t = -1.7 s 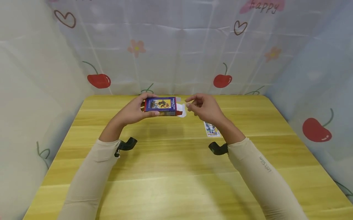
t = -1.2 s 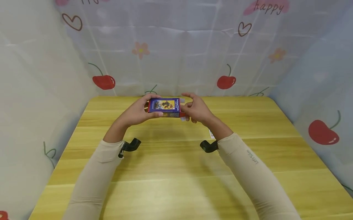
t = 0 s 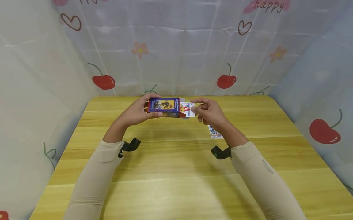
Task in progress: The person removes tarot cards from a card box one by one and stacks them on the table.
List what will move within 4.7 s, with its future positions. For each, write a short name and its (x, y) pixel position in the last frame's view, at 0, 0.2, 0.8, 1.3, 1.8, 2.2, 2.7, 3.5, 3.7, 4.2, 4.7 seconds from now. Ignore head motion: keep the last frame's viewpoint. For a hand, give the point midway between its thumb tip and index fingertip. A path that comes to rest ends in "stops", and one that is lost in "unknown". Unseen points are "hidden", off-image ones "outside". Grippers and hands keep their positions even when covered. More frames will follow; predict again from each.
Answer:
white tarot card with red and yellow figure: (187, 109) (188, 112) (192, 112) (211, 115) (219, 124) (217, 125) (215, 125) (214, 127) (214, 128) (213, 131) (213, 131)
right hand: (193, 105) (194, 108) (203, 111) (222, 119) (229, 128) (227, 129) (225, 130) (225, 135) (224, 135) (218, 122) (187, 106)

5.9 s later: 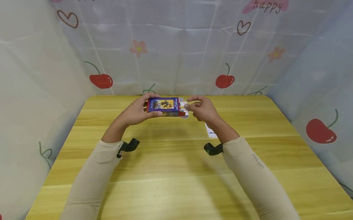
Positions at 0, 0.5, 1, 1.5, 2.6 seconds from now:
black tarot card with yellow and red picture: (183, 107) (186, 110) (189, 111) (194, 108) (215, 121)
right hand: (188, 103) (191, 104) (198, 107) (207, 110) (224, 126)

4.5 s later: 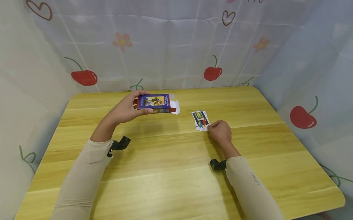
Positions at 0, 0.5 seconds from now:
right hand: (212, 128) (206, 117)

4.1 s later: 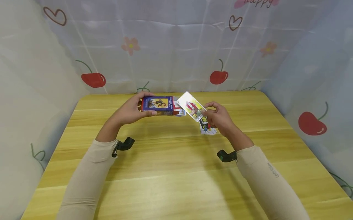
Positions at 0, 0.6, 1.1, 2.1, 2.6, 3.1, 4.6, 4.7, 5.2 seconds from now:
yellow tarot card with red-robed figure: (192, 106) (196, 107) (208, 116) (206, 123) (205, 127) stops
white tarot card with blue and red figure: (179, 108) (180, 109) (181, 109) (181, 109) (181, 109) (180, 108) (194, 107) (194, 106) (205, 112)
right hand: (204, 109) (208, 109) (217, 120) (215, 125) (195, 107) (185, 103) (206, 107) (206, 107) (213, 114)

